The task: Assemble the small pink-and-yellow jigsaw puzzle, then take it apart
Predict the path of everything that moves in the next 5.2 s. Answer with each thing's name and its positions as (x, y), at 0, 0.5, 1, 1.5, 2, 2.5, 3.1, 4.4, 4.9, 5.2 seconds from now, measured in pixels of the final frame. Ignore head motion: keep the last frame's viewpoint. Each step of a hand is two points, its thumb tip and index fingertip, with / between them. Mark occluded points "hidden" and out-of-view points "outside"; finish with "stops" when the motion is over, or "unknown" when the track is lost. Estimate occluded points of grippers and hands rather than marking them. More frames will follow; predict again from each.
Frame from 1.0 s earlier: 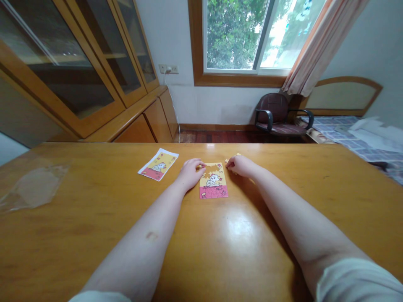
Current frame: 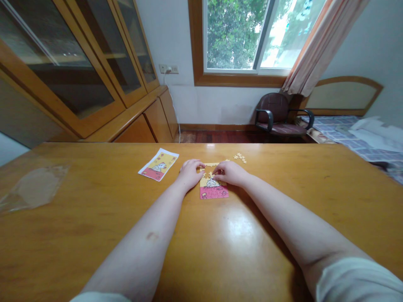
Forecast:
small yellow puzzle piece: (227, 160) (227, 160) (227, 160) (227, 160) (227, 160) (227, 160) (227, 160) (228, 160) (227, 163) (225, 168)
right hand: (214, 177)/(214, 175) (215, 178)/(214, 181) (212, 181)/(209, 180) (211, 183)/(209, 180) (211, 183)/(208, 178) (220, 177)/(220, 177) (231, 165)/(231, 165) (230, 162)/(229, 160) (230, 167)/(227, 165) (227, 172)/(225, 171)

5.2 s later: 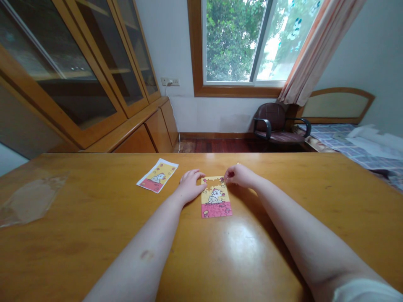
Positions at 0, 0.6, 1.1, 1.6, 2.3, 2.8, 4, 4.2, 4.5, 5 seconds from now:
small yellow puzzle piece: (224, 179) (217, 193) (215, 192) (215, 189) (211, 191) (209, 185) (209, 184) (208, 186) (208, 186) hidden
right hand: (227, 183)/(225, 182) (221, 201)/(217, 196) (219, 197)/(213, 195) (217, 191)/(216, 191) (214, 195)/(211, 195) (209, 186)/(210, 186) (210, 183)/(209, 182) (211, 186)/(208, 187) (210, 187)/(207, 188) (215, 180)/(212, 179)

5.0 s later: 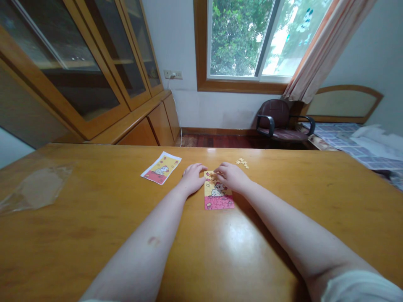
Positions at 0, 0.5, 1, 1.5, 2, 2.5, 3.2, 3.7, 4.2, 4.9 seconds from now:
small yellow puzzle piece: hidden (239, 171) (233, 172) (236, 173) (234, 172) (236, 172) (220, 171) (212, 172) (210, 173) (209, 173)
right hand: (217, 174)/(214, 173) (242, 173)/(240, 172) (241, 176)/(234, 176) (240, 179)/(238, 177) (241, 178)/(234, 175) (239, 177)/(236, 175) (222, 173)/(220, 171) (212, 174)/(212, 172) (211, 175)/(211, 173) (211, 175)/(210, 176)

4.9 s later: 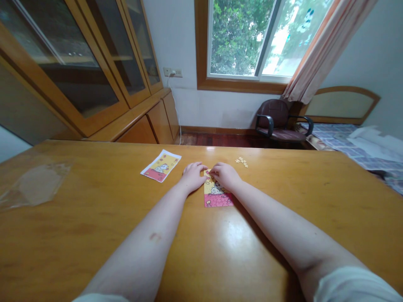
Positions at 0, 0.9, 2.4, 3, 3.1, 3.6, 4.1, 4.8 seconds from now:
small yellow puzzle piece: (209, 172) (219, 168) (216, 179) (212, 179) (211, 180) (212, 180) hidden hidden
right hand: (211, 173)/(209, 174) (225, 169)/(218, 168) (218, 183)/(216, 181) (214, 181)/(211, 181) (214, 182)/(211, 181) (213, 183)/(211, 182) (250, 162)/(249, 157) (245, 169)/(244, 170)

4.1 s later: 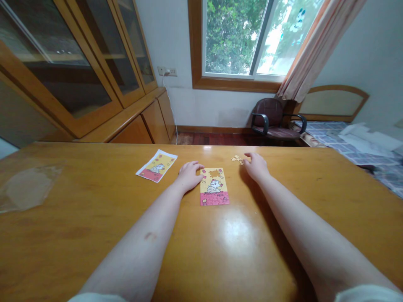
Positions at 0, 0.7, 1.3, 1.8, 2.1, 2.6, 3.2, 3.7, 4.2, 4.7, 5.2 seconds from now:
small yellow puzzle piece: (242, 163) (239, 166) (223, 173) (215, 171) (214, 173) (214, 173) (214, 173) (216, 170) (215, 172) stops
left hand: (203, 176)/(203, 168) (204, 177)/(203, 169) (208, 179)/(208, 171) (209, 181)/(210, 173) stops
right hand: (245, 160)/(244, 155) (240, 167)/(240, 168) (224, 174)/(222, 174) (217, 171)/(214, 171) (217, 175)/(215, 175) (217, 174)/(216, 173) (215, 177)/(213, 176) (218, 170)/(216, 170) (218, 173)/(216, 172) (214, 179)/(214, 174) (214, 177)/(213, 176)

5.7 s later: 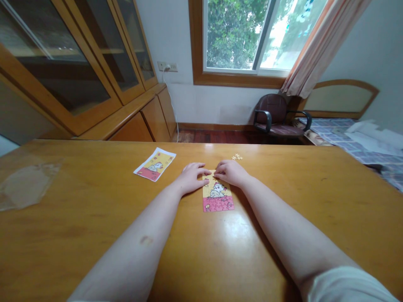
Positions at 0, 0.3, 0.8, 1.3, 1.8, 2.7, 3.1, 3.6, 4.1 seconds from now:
small yellow puzzle piece: (241, 158) (241, 158) (241, 157) (240, 157) (238, 157) (221, 173) (219, 173) stops
right hand: (214, 175)/(214, 176) (215, 175)/(214, 175) (242, 154)/(238, 153) (242, 158)/(240, 157) (239, 159)/(240, 158) (221, 178)/(221, 177) (220, 178)/(220, 176) (220, 176)/(220, 174) (219, 177)/(217, 174)

